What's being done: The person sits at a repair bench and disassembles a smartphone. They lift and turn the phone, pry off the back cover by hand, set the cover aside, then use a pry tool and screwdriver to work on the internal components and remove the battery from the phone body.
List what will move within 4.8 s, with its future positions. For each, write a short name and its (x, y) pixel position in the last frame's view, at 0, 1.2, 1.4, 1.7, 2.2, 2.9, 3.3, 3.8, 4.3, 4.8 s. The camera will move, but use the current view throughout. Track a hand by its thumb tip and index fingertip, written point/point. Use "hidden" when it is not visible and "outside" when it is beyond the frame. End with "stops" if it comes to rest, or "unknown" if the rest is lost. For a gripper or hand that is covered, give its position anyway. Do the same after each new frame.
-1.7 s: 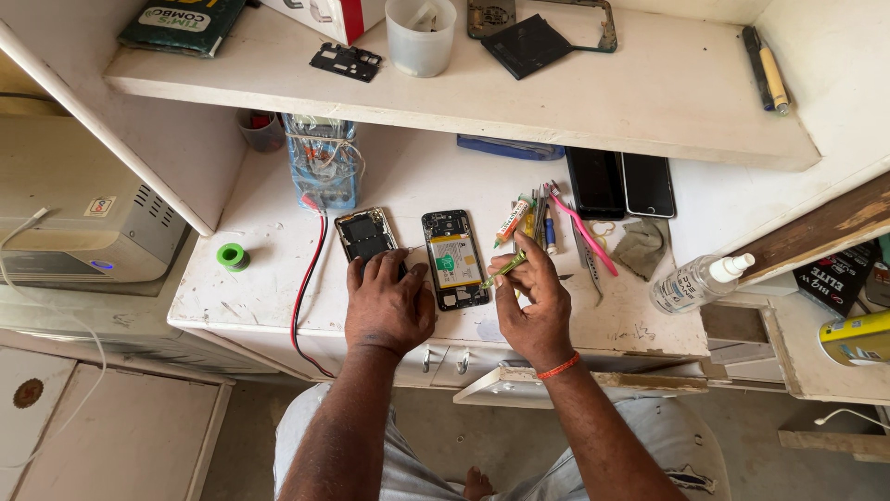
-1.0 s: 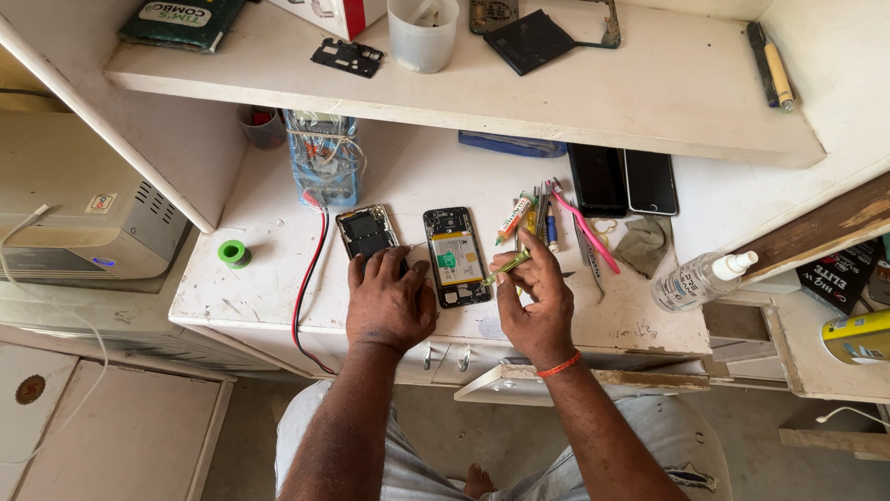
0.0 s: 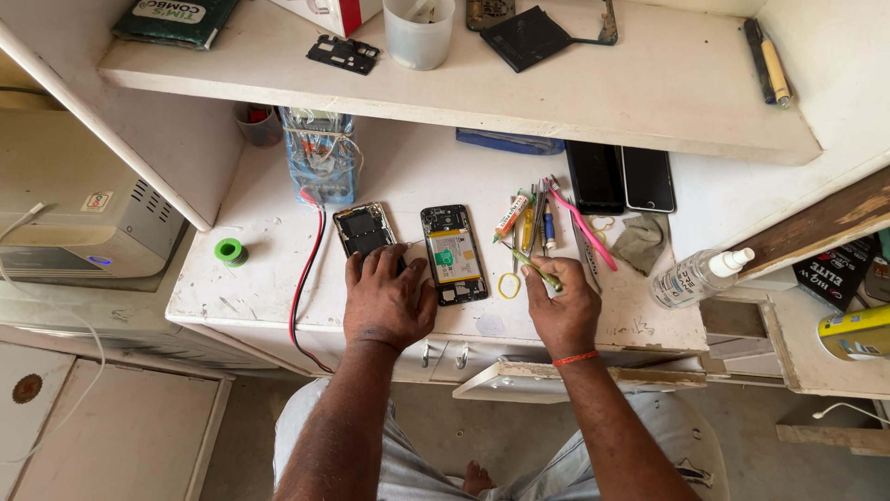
left hand: (426, 288)/(419, 265) (458, 309)/(424, 264) (457, 308)/(425, 263) (456, 307)/(431, 261) (456, 305)/(443, 261) (455, 306)/(443, 260) (448, 310)/(440, 261) stops
right hand: (527, 269)/(545, 265) (475, 310)/(481, 288) (473, 309)/(481, 286) (474, 308)/(484, 283) (474, 309)/(483, 279) (480, 308)/(489, 280) (481, 309)/(488, 281) (505, 308)/(506, 282) (514, 287)/(512, 281) (582, 246)/(579, 244)

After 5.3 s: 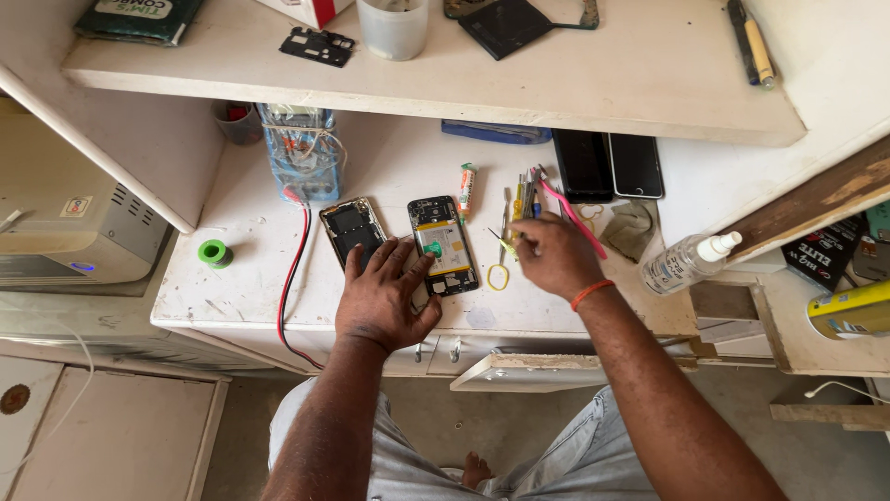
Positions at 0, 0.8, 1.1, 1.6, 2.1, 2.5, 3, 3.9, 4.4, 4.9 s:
thin metal pry tool: (536, 216) (536, 216) (536, 216) (536, 216) (545, 211) (540, 184) (531, 236) (513, 230) (493, 227) (484, 215)
right hand: (516, 243)/(510, 230) (559, 235)/(558, 229) (567, 233)/(561, 225) (545, 238)/(552, 242) (561, 237)/(570, 236) (560, 218)/(556, 201) (496, 253)/(494, 246) (488, 255)/(493, 229) (480, 255)/(479, 235) (475, 249)/(470, 232)

